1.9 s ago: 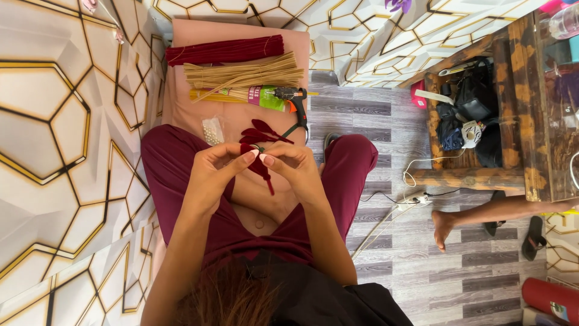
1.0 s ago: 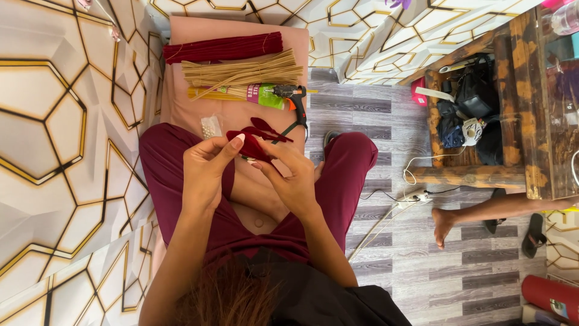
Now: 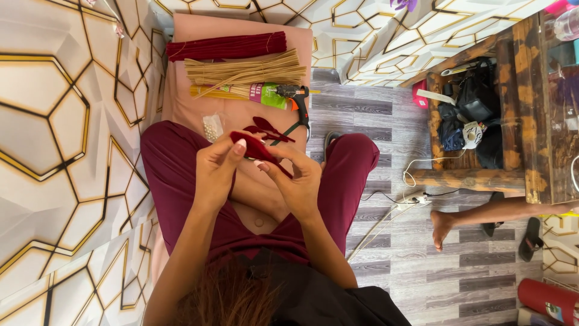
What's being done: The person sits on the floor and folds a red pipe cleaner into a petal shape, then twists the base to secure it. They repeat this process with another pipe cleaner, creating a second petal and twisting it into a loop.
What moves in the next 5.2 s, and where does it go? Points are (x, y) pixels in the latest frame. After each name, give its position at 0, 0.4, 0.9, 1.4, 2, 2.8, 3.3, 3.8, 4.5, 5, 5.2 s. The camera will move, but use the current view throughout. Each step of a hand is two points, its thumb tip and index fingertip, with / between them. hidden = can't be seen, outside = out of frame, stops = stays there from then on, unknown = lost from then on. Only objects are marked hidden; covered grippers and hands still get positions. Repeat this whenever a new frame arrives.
red pipe cleaner petal: (256, 149) (253, 153) (249, 151) (250, 152) (261, 160) (259, 149) (253, 149) (248, 155) (253, 150) (250, 156) (255, 152)
left hand: (248, 139)/(263, 149) (244, 144)/(240, 126) (250, 144)/(237, 124) (241, 137)/(214, 107) (263, 156)/(266, 141) (257, 137)/(261, 144) (238, 135)/(214, 103) (239, 137)/(227, 111) (241, 131)/(232, 112) (244, 138)/(223, 106) (250, 142)/(250, 143)
right hand: (255, 164)/(264, 144) (261, 168)/(262, 159) (256, 167)/(259, 155) (258, 167)/(258, 159) (262, 175)/(262, 170) (264, 167)/(266, 157) (262, 165)/(262, 158) (256, 168)/(257, 159) (260, 166)/(262, 157) (257, 170)/(258, 162) (262, 168)/(262, 159)

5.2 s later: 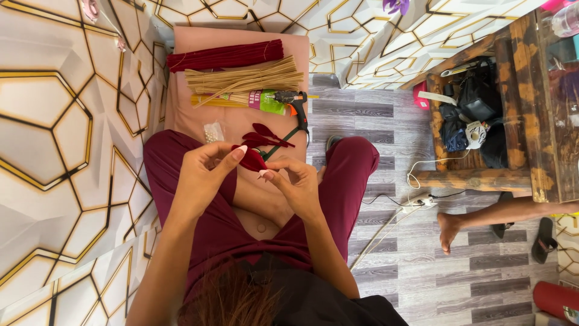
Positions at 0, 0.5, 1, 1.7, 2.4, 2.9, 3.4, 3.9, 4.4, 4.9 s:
red pipe cleaner petal: (252, 159) (250, 163) (249, 170) (268, 156) (277, 124) (264, 131) stops
left hand: (247, 150)/(247, 150) (249, 153)/(246, 171) (247, 153)/(243, 176) (214, 135)/(216, 156) (198, 151)/(187, 140) (196, 152)/(188, 140) stops
right hand: (260, 175)/(260, 166) (257, 175)/(256, 167) (255, 182)/(253, 177) (275, 168)/(276, 165) (283, 134)/(288, 131) (270, 140)/(272, 135) (278, 142)/(280, 137) (286, 126)/(286, 120) (305, 118)/(308, 116) (305, 118)/(308, 117)

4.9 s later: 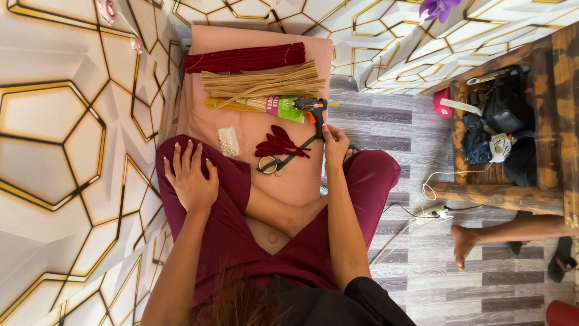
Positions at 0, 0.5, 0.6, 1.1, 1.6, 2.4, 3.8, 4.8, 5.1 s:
bundle of red pipe cleaners: (244, 58) (244, 58) (244, 58) (244, 58) (254, 52) (262, 52) (288, 215) (280, 211) (280, 208)
left hand: (207, 160)/(201, 146) (205, 161)/(200, 146) (206, 162)/(200, 147) (211, 108)/(207, 95) (224, 61)/(221, 34) (267, 72)/(267, 37) (287, 226)/(286, 226) (284, 237)/(282, 234) (275, 239)/(281, 231)
right hand: (322, 125)/(325, 124) (321, 123)/(325, 124) (332, 129)/(338, 123) (377, 160)/(384, 150) (374, 153)/(378, 145) (370, 154)/(373, 146) (334, 189)/(343, 169) (314, 197)/(327, 169) (316, 200)/(316, 194)

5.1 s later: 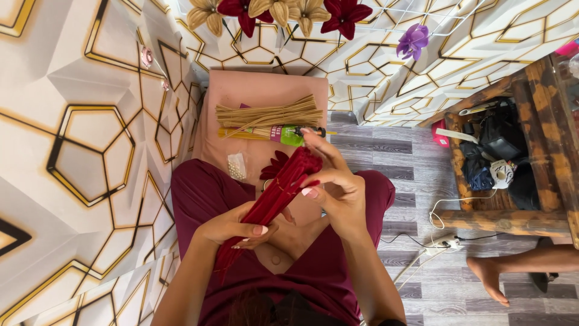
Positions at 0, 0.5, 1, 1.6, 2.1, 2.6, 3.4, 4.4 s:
bundle of red pipe cleaners: (271, 202) (269, 204) (253, 214) (253, 92) (249, 101) stops
red pipe cleaner: hidden hidden (423, 146) (368, 204) (302, 216) (386, 221) (345, 222) (294, 200)
red pipe cleaner: hidden hidden (422, 147) (370, 200) (297, 209) (279, 209) (267, 213) (267, 213)
left hand: (269, 237)/(276, 231) (269, 234)/(272, 231) (259, 232)/(263, 217) (251, 100)/(269, 70) (275, 231)/(284, 231) (271, 214)/(269, 215) (281, 229)/(293, 218) (224, 213)/(228, 212)
right hand: (300, 189)/(300, 186) (305, 174)/(302, 173) (521, 159)/(509, 149) (423, 232)/(417, 227) (337, 194)/(326, 195) (458, 236)/(440, 227) (414, 216)/(394, 217) (365, 214)/(360, 204)

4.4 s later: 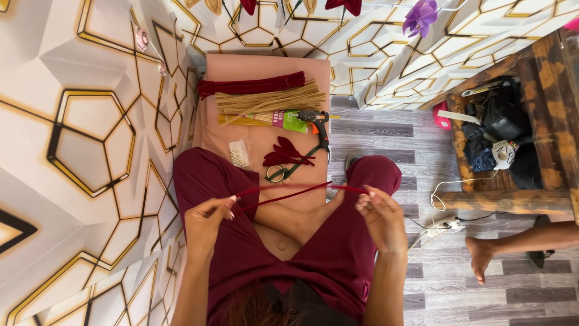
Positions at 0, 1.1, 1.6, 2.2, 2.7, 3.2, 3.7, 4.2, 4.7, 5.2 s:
red pipe cleaner: (301, 186) (264, 132) (276, 122) (326, 108) (327, 117) (322, 121) (304, 158) (296, 169) (299, 176) (301, 182)
left hand: (232, 201)/(235, 200) (281, 208)/(287, 210) (287, 210)/(292, 206) (279, 194)/(289, 189) (285, 192)/(278, 181) (288, 195)/(287, 192) (279, 203)/(279, 201) (271, 197)/(276, 199) (282, 216)/(284, 210) (287, 220)/(288, 216)
right hand: (373, 197)/(368, 188) (274, 200)/(272, 185) (281, 194)/(268, 192) (289, 177)/(286, 177) (281, 181)/(280, 181) (291, 178)/(285, 175) (304, 155)/(296, 145) (314, 140)/(303, 131) (315, 143)/(304, 138) (314, 141)/(308, 143)

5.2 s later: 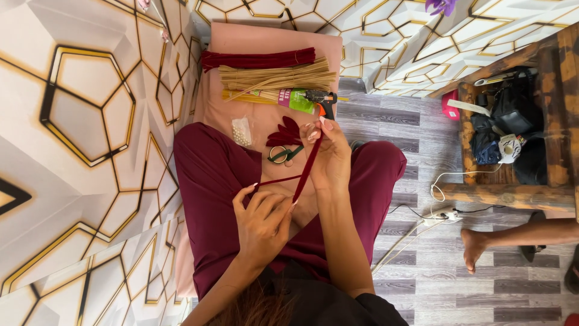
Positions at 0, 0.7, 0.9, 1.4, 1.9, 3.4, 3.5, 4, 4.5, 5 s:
red pipe cleaner: (308, 164) (270, 136) (272, 130) (273, 128) (277, 134) (291, 137) (289, 138) (293, 149) (298, 154) (293, 154)
left hand: (292, 202)/(293, 198) (239, 157)/(239, 159) (262, 162)/(265, 163) (275, 166)/(278, 168) (280, 174)/(282, 178) (283, 165)/(286, 159) (281, 164)/(285, 160) (286, 171)/(287, 165) (291, 176)/(293, 171) (289, 173)/(290, 170)
right hand: (325, 122)/(318, 124) (301, 157)/(301, 152) (283, 169)/(286, 165) (278, 161)/(284, 160) (280, 157)/(284, 157) (277, 156)/(277, 156) (277, 152)/(275, 137) (302, 136)/(295, 129) (308, 134)/(301, 133) (296, 144)/(295, 133)

